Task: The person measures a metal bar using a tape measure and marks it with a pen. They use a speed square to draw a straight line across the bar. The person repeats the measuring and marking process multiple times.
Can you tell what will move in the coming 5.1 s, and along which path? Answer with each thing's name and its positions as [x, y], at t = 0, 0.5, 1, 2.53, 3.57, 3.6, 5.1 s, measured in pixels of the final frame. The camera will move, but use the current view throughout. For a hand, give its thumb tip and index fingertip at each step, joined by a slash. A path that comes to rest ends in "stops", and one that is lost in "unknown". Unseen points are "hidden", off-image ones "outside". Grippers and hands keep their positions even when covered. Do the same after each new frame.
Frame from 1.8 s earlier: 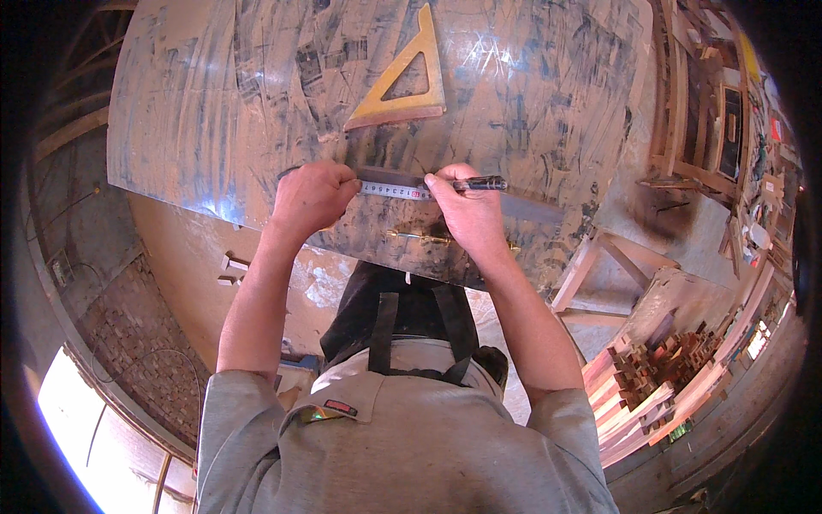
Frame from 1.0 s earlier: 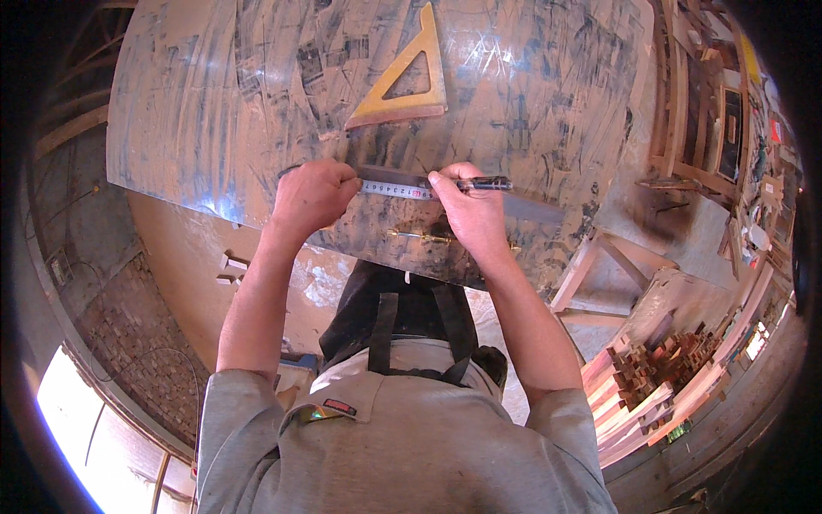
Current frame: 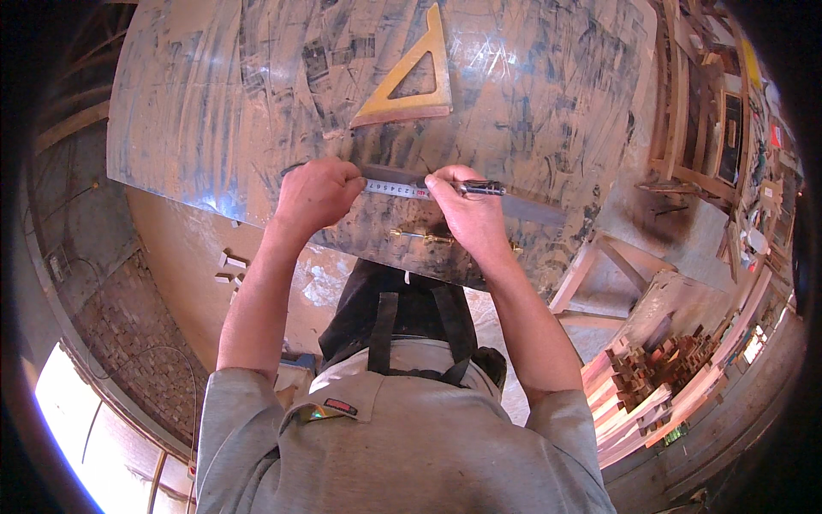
yellow tape measure: [385, 189] [385, 188] [385, 188] [298, 201] [290, 200] stops
black pen: [479, 188] [477, 187] [476, 187] [539, 247] [514, 249] [514, 248] [530, 223]
brass rod marking gauge: [430, 236] [430, 236] [430, 236] [430, 236] [459, 239] [459, 239] [473, 205]
left hand: [358, 183]/[350, 185] [358, 184]/[350, 186] [357, 184]/[351, 187] [294, 161]/[280, 155] [385, 227]/[386, 218] [384, 227]/[386, 217] [391, 189]/[393, 179]
right hand: [427, 182]/[431, 186] [427, 181]/[432, 185] [427, 182]/[431, 185] [526, 246]/[527, 237] [509, 250]/[514, 238] [509, 251]/[514, 239] [525, 225]/[531, 211]

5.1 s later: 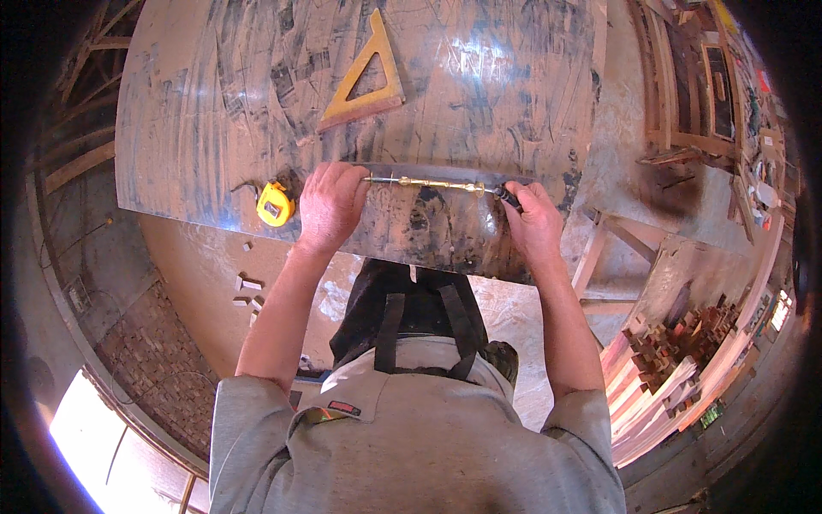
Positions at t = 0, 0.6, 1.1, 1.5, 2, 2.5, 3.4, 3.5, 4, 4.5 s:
left hand: [363, 184]/[363, 173] [361, 186]/[362, 176] [361, 185]/[362, 176] [363, 185]/[362, 175] [360, 187]/[363, 170] [364, 192]/[371, 163] [386, 183]/[389, 174] [384, 185]/[390, 174] [357, 194]/[366, 165] [364, 192]/[371, 164]

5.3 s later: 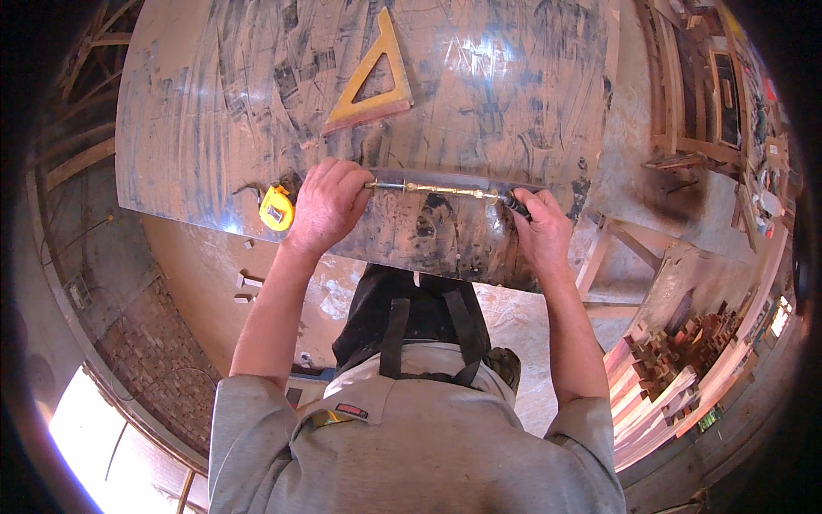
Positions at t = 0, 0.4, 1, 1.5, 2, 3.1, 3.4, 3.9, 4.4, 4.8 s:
black pen: [518, 206] [517, 205] [518, 207] [521, 216] [446, 222] [454, 250] [455, 253] [452, 234] [443, 222] [438, 210]
brass rod marking gauge: [444, 189] [444, 188] [443, 189] [447, 193] [432, 202] [442, 238] [444, 237] [447, 222] [439, 210] [434, 197]
left hand: [364, 190]/[367, 180] [375, 199]/[376, 175] [383, 190]/[385, 180] [381, 194]/[387, 181] [381, 205]/[388, 192] [396, 244]/[390, 243] [398, 248]/[398, 242] [379, 236]/[386, 201] [365, 225]/[374, 192] [373, 208]/[380, 177]
right hand: [513, 213]/[516, 193] [514, 214]/[516, 194] [513, 212]/[515, 192] [515, 217]/[522, 194] [470, 221]/[471, 212] [478, 245]/[480, 242] [479, 248]/[480, 242] [479, 230]/[479, 227] [470, 220]/[470, 217] [465, 208]/[462, 203]

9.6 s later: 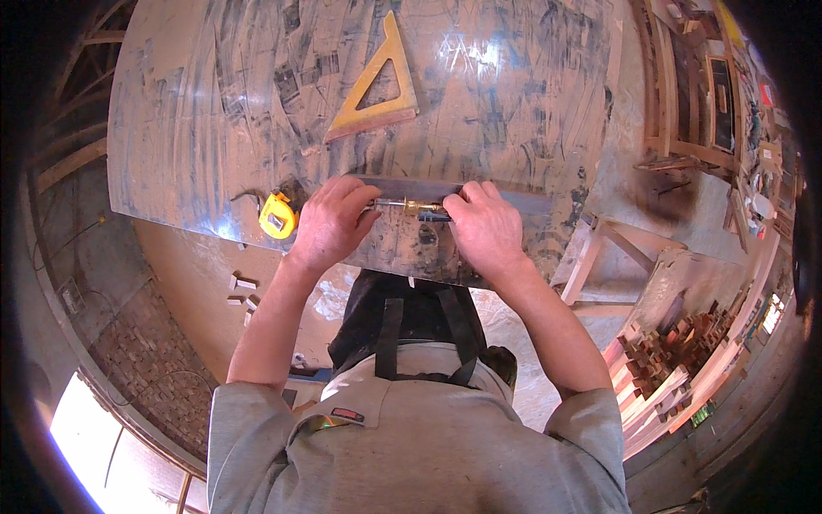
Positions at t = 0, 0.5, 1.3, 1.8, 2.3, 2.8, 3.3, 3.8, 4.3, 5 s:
black pen: [434, 217] [440, 212] [441, 209] [442, 210] [440, 210] [441, 209] [441, 208] [442, 209] [444, 210] [513, 267]
brass rod marking gauge: [428, 206] [432, 200] [434, 199] [434, 199] [433, 199] [434, 198] [432, 198] [432, 197] [434, 199] [462, 249]
left hand: [371, 214]/[373, 194] [377, 209]/[379, 189] [378, 207]/[380, 188] [378, 208]/[380, 189] [376, 208]/[379, 188] [378, 206]/[380, 187] [376, 206]/[379, 185] [370, 206]/[374, 184] [391, 211]/[397, 193] [392, 256]/[398, 253]
right hand: [457, 218]/[458, 213] [463, 213]/[462, 208] [463, 212]/[464, 207] [465, 212]/[464, 206] [463, 211]/[463, 205] [465, 211]/[464, 205] [464, 210]/[463, 206] [466, 212]/[464, 206] [466, 215]/[465, 209] [522, 261]/[526, 249]

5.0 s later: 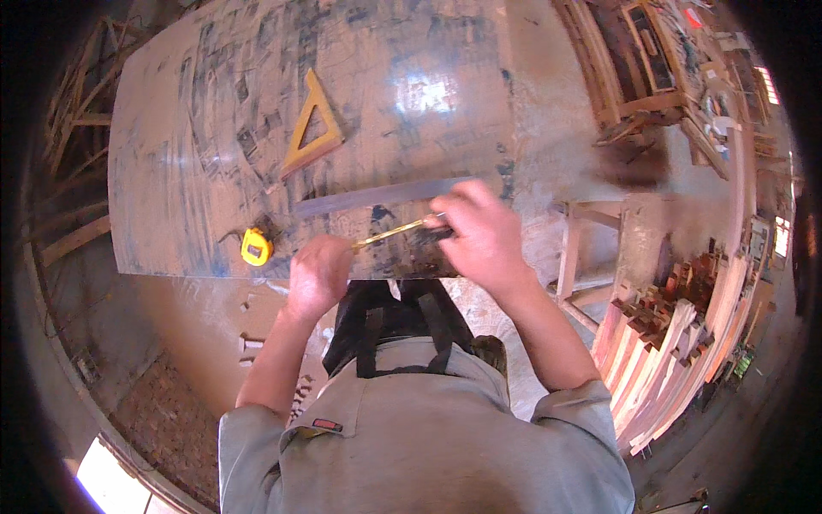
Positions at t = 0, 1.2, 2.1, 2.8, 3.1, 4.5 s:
black pen: [439, 233] [521, 247] [541, 248] [557, 239] [555, 236] [539, 236]
brass rod marking gauge: [396, 231] [434, 252] [450, 262] [466, 262] [466, 260] [451, 264]
left hand: [347, 255]/[349, 249] [362, 287]/[361, 285] [385, 293]/[385, 294] [396, 294]/[403, 306] [399, 294]/[404, 308] [392, 297]/[399, 309]
right hand: [446, 226]/[444, 214] [484, 242]/[477, 250] [510, 234]/[490, 237] [530, 224]/[511, 226] [527, 222]/[509, 221] [509, 223]/[492, 222]

